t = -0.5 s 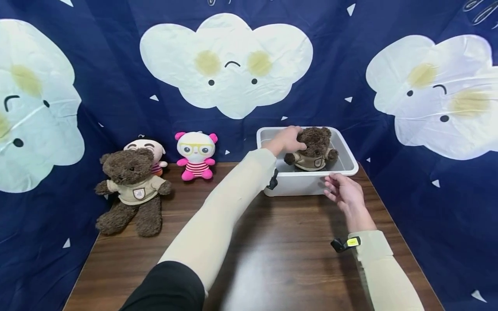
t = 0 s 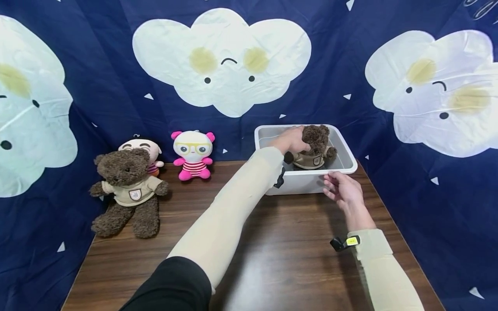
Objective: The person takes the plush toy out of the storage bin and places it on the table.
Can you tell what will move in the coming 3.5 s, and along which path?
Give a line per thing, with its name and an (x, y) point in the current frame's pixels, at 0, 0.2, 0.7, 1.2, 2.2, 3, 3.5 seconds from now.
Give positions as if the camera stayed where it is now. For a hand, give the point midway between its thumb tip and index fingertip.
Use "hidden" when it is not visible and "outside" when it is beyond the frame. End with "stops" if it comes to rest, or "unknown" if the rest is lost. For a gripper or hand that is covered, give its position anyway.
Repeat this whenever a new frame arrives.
brown teddy bear in beige shirt: (311, 152) (311, 152) (312, 153) (315, 155) (315, 151) (297, 128) (273, 116)
left hand: (300, 135) (299, 138) (301, 143) (300, 147) (310, 130) (286, 97) (253, 78)

